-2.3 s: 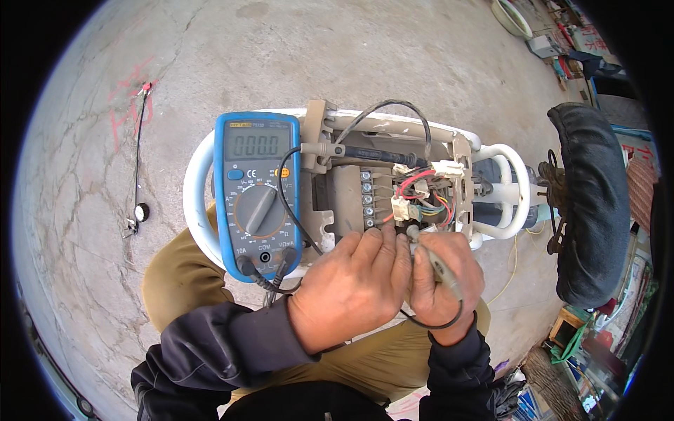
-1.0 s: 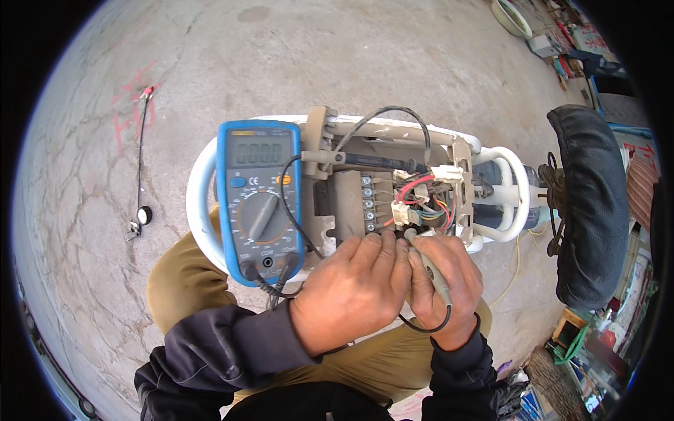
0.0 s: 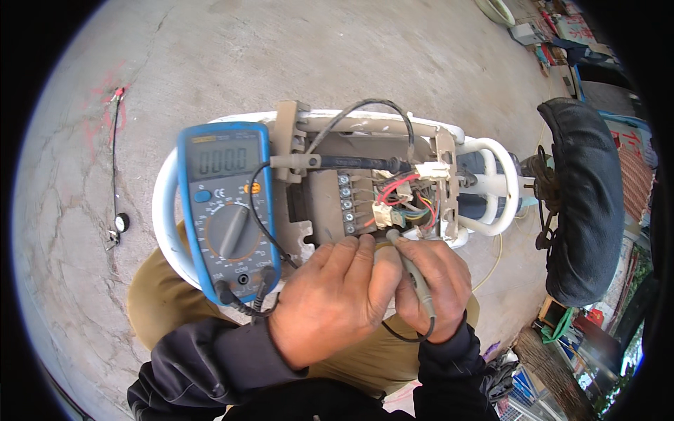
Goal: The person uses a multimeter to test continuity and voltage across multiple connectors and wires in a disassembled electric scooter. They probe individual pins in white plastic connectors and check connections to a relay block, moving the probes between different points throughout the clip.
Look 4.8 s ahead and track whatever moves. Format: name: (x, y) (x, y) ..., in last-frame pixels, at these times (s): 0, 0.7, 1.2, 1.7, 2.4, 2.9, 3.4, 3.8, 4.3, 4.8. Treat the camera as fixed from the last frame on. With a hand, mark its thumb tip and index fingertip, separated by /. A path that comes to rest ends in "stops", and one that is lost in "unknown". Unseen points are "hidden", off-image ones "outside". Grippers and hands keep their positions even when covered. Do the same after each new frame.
grey multimeter probe: (414, 274) (429, 255) (424, 259) (428, 264) (427, 242) (426, 239) (426, 240) (425, 239) (427, 239) (430, 243)
left hand: (370, 282)/(380, 248) (369, 282)/(393, 225) (366, 280)/(396, 218) (372, 286)/(368, 273) stops
right hand: (394, 265)/(403, 238) (396, 247)/(408, 221) (395, 255)/(404, 222) (397, 253)/(412, 233) (397, 236)/(415, 220) (390, 234)/(414, 227) (390, 233)/(415, 226) (391, 233)/(415, 227) (391, 232)/(413, 222) (394, 234)/(415, 220)

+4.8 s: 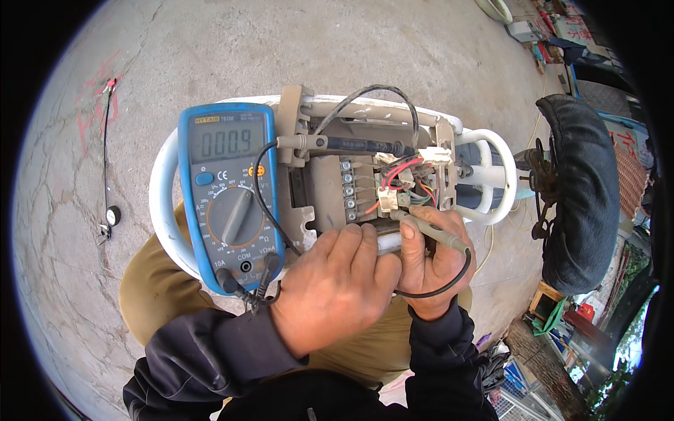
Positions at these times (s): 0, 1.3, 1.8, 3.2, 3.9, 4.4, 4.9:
grey multimeter probe: (431, 230) (471, 265) (453, 271) (445, 215) (499, 216) (463, 203) (409, 172)
left hand: (368, 274)/(368, 263) (362, 260)/(370, 242) (360, 257)/(374, 229) (364, 252)/(379, 219) (385, 192)/(410, 170) (373, 153)/(384, 135) (368, 150)/(374, 138)
right hand: (395, 222)/(416, 207) (441, 248)/(457, 237) (424, 253)/(442, 241) (432, 211)/(432, 197) (484, 207)/(470, 199) (457, 196)/(464, 179) (395, 186)/(415, 152)

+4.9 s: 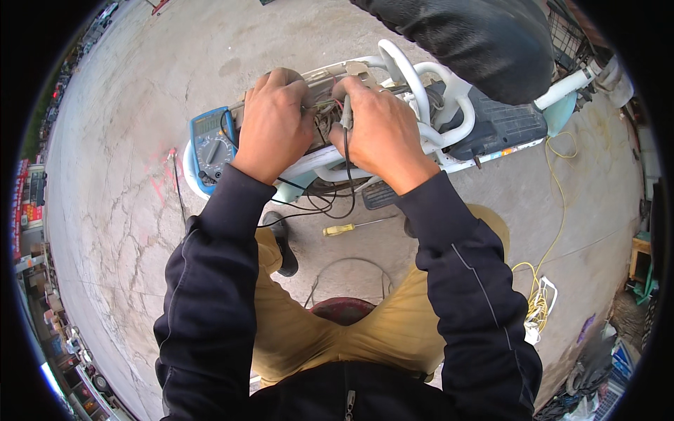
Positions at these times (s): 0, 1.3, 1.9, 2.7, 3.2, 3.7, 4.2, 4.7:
grey multimeter probe: (347, 111) (349, 89) (355, 86) (354, 84) (352, 90) (352, 90) (356, 94) (386, 89)
small white connector with red wires: hidden (320, 101) (320, 99) (320, 101) (321, 102) (321, 101) (323, 104) (344, 116)
left hand: (307, 110)/(304, 101) (316, 167)/(327, 137) (318, 168)/(328, 136) (329, 164)/(337, 143) (325, 165)/(327, 143) (324, 170)/(329, 145) (331, 162)/(324, 155) (331, 165)/(323, 159)
right hand: (340, 125)/(342, 95) (330, 95)/(337, 78) (330, 93)/(340, 77) (331, 95)/(341, 78) (335, 98)/(340, 79) (336, 96)/(342, 78) (338, 102)/(346, 84) (356, 87)/(357, 65)

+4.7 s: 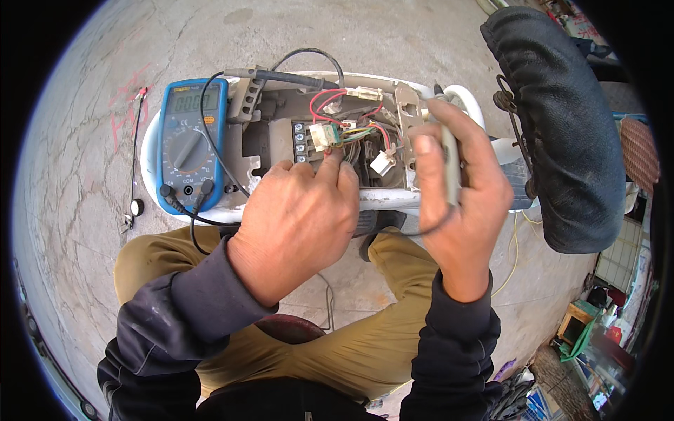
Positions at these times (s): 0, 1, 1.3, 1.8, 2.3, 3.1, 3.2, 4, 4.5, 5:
grey multimeter probe: (450, 158) (390, 189) (385, 187) (388, 179) (394, 155) (389, 145) (390, 146) (398, 163) stops
white multi-pin connector with coloured wires: (325, 136) (317, 135) (316, 136) (316, 136) (314, 134) (310, 136) (310, 137) (333, 150) stops
left hand: (333, 201)/(326, 190) (330, 197)/(328, 179) (327, 198)/(326, 179) (327, 197)/(326, 180) (326, 194)/(330, 176) (317, 198)/(332, 173) (315, 198)/(334, 171) (338, 214)/(341, 180) stops
right hand: (418, 136)/(427, 106) (371, 183)/(373, 161) (366, 183)/(369, 158) (369, 177)/(373, 154) (368, 151)/(372, 142) (365, 149)/(369, 141) (366, 150)/(368, 142) (373, 160)/(377, 150) (367, 167)/(373, 152) (370, 165)/(374, 152)

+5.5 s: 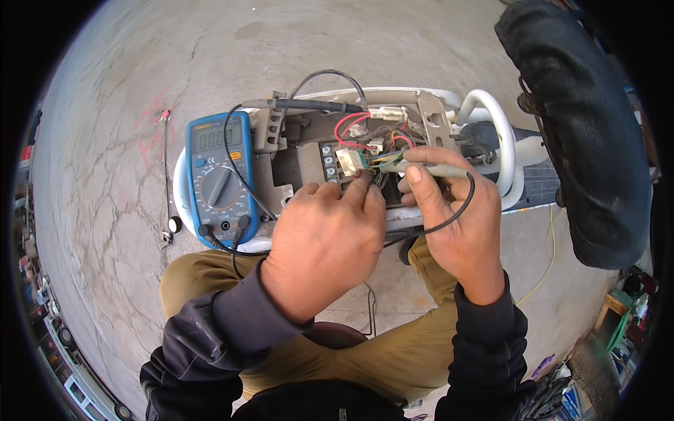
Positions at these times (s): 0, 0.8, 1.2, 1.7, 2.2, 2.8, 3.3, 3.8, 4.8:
grey multimeter probe: (427, 168) (421, 138) (421, 172) (436, 168) (431, 182) (435, 174) (427, 182) (430, 180) (429, 141)
white multi-pin connector with coloured wires: (352, 161) (340, 156) (339, 154) (362, 164) (370, 168) (375, 168) (369, 168) (360, 167) (350, 153)
left hand: (364, 221)/(360, 200) (353, 215)/(361, 192) (351, 214)/(362, 190) (369, 228)/(369, 198) (377, 236)/(372, 199) (382, 236)/(374, 201) (377, 234)/(372, 201) (369, 231)/(369, 195) (338, 215)/(366, 195)
right hand: (407, 168)/(410, 159) (403, 141)/(410, 148) (406, 174)/(407, 166) (415, 163)/(414, 160) (411, 185)/(415, 171) (416, 176)/(416, 166) (408, 185)/(413, 170) (407, 178)/(411, 165) (398, 138)/(403, 134)

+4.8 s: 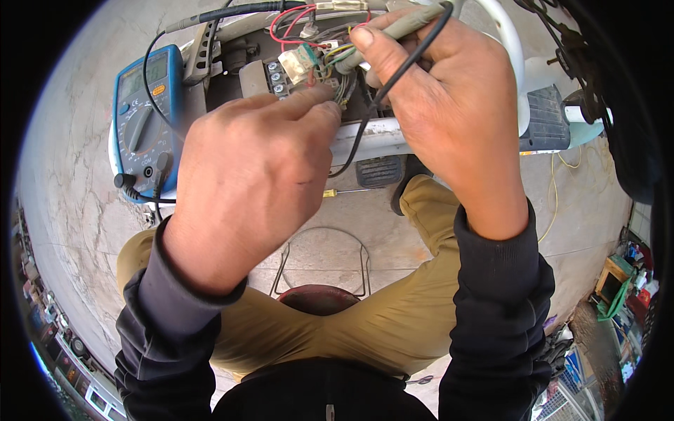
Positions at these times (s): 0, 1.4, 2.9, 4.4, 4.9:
grey multimeter probe: (397, 31) (390, 66) (411, 76) (381, 54) (388, 67)
left hand: (291, 141)/(326, 113) (307, 81)/outside (300, 80)/(310, 0) (309, 80)/(300, 6) (328, 75)/(304, 15)
right hand: (352, 27)/(363, 30) (366, 72)/(375, 64) (369, 71)/(378, 60) (355, 62)/(359, 51) (359, 70)/(361, 55)

